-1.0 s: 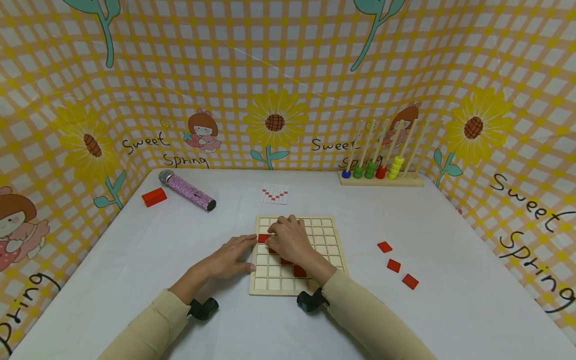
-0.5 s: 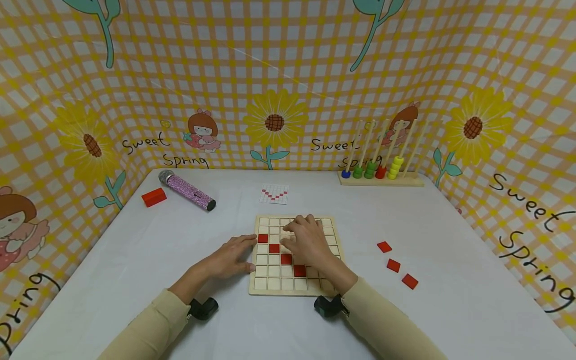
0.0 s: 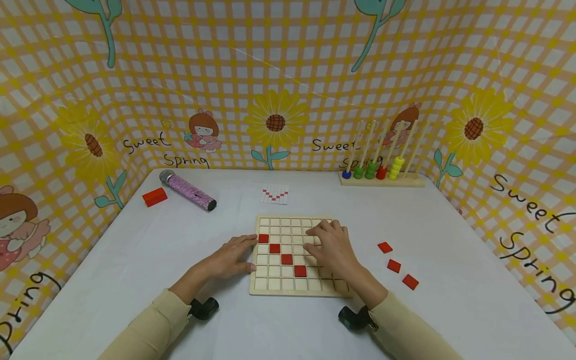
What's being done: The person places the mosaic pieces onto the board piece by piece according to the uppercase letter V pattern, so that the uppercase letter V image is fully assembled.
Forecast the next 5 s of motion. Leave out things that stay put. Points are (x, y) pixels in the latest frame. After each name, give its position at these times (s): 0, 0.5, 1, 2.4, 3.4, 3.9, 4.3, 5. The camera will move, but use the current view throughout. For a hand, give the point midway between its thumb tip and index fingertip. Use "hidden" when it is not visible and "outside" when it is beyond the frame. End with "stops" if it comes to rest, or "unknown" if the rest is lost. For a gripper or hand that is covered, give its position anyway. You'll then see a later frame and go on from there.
red square mosaic tile: (385, 247) (385, 247) hidden (385, 246) (385, 246) (370, 243) (356, 243) (333, 249)
right hand: (320, 239) (351, 240) (374, 242) (398, 245) (401, 246) (387, 244) (375, 245) (351, 249)

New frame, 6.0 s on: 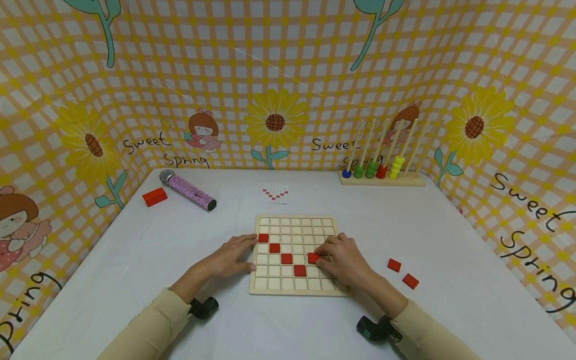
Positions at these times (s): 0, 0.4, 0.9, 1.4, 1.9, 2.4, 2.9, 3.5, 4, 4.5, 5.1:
right hand: (331, 256) (329, 257) (328, 258) (336, 253) (350, 250) (369, 249) (383, 252) (396, 259) (405, 263) (411, 266) (411, 265)

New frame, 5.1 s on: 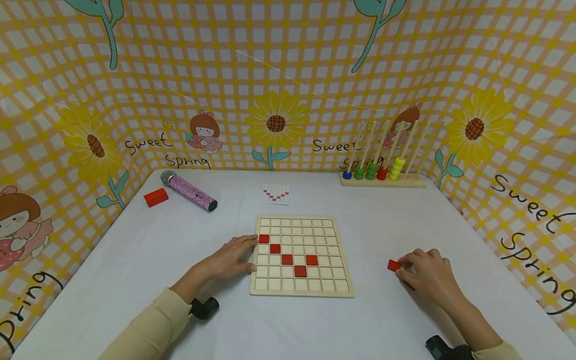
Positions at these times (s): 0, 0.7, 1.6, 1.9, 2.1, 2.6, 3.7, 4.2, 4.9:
red square mosaic tile: (393, 266) (375, 258) (346, 252) (337, 250) (332, 249) (324, 248) stops
right hand: (411, 267) (393, 259) (364, 252) (354, 250) (350, 249) (342, 247) (341, 248) (344, 248) (368, 251)

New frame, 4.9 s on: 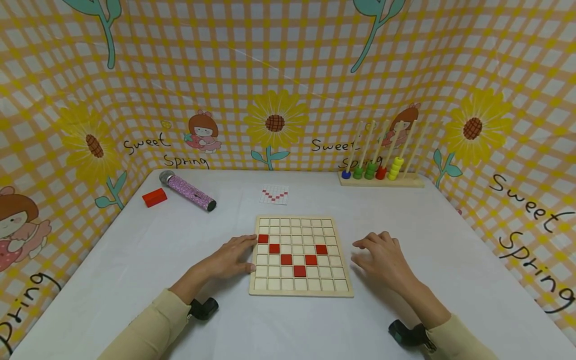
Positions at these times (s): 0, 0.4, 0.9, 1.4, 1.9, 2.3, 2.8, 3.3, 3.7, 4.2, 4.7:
red square mosaic tile: (410, 281) (410, 281) (410, 281) (410, 281) (409, 281) (410, 281) (406, 276) (388, 266) (371, 259) (350, 249) (338, 243)
right hand: (367, 250) (383, 255) (403, 265) (416, 276) (424, 282) (427, 283) (422, 278) (405, 267) (389, 259) (370, 249) (356, 242)

